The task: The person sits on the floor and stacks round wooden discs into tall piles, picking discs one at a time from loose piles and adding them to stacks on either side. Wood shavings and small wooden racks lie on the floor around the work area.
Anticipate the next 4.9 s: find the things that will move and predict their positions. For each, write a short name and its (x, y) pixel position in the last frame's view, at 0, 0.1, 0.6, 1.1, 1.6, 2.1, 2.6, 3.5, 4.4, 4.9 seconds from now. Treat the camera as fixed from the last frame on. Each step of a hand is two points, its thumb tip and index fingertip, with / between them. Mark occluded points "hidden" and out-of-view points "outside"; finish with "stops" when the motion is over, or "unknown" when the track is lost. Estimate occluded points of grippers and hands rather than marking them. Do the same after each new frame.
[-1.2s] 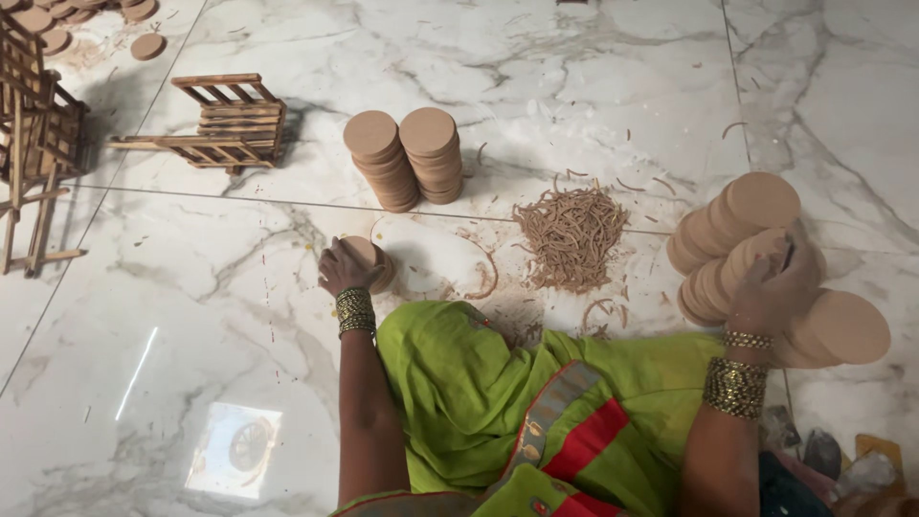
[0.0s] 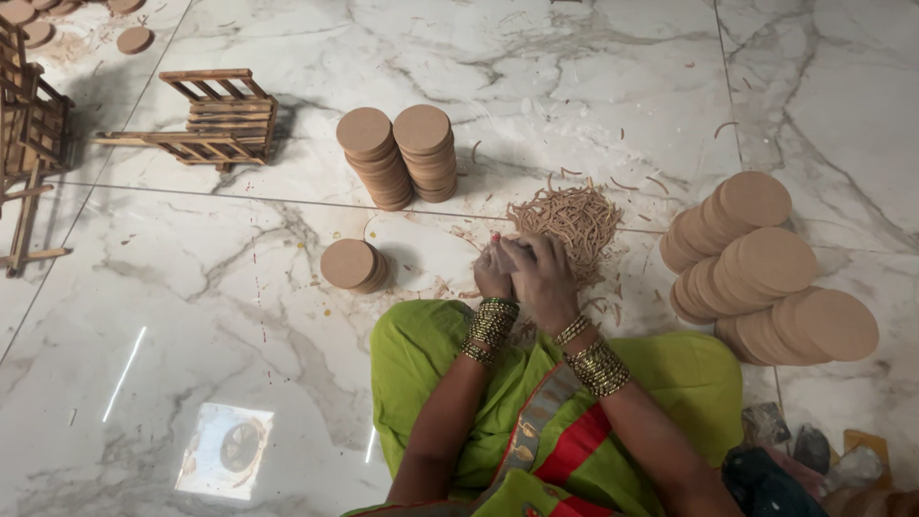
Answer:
round wooden disc: (501, 250) (499, 245) (492, 241) (508, 259) (802, 236) (787, 268) (767, 265) (767, 265) hidden hidden
round wooden disc: (346, 263) (346, 263) (346, 263) (346, 263) (346, 263) (346, 263) (346, 263) (451, 240) (775, 262) (796, 265)
small gray-brown sandpaper piece: (504, 260) (499, 275) (497, 277) (538, 274) hidden hidden hidden (596, 267) hidden hidden
left hand: (498, 230)/(510, 237) (483, 225)/(506, 237) (467, 222)/(493, 233) (486, 237)/(496, 232) (500, 245)/(501, 237) (520, 250)/(521, 243) (380, 247)/(330, 210) (421, 200)/(447, 200) (565, 276)/(567, 272) (568, 280)/(571, 271)
right hand: (512, 273)/(503, 243) (508, 277)/(493, 252) (508, 283)/(488, 251) (517, 270)/(536, 253) (805, 249)/(821, 250) (796, 199)/(812, 210) (779, 226)/(785, 213) (574, 263)/(576, 246) (802, 260)/(832, 253) (830, 267)/(856, 254)

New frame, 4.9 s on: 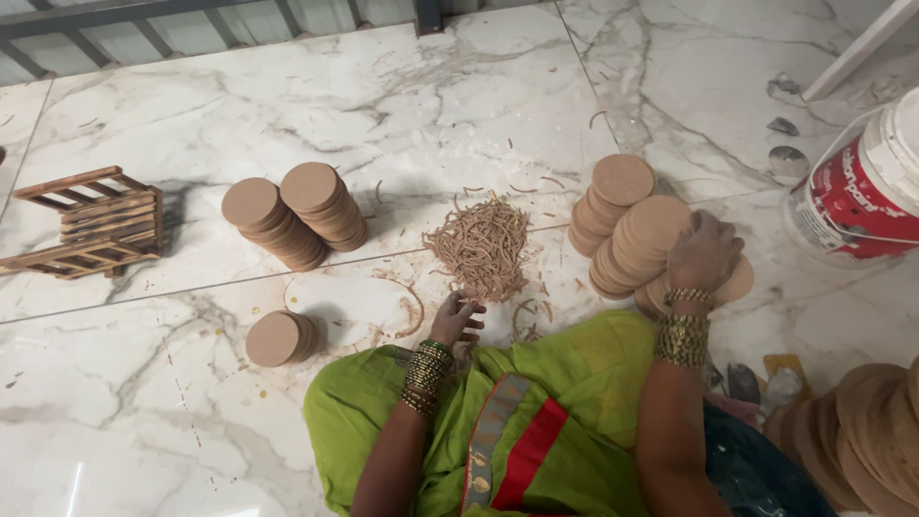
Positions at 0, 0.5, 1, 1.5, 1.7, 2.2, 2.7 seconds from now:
left hand: (477, 295)/(480, 285) (491, 321)/(478, 304) (481, 306)/(468, 294) stops
right hand: (686, 224)/(702, 207) (510, 273)/(515, 259) stops

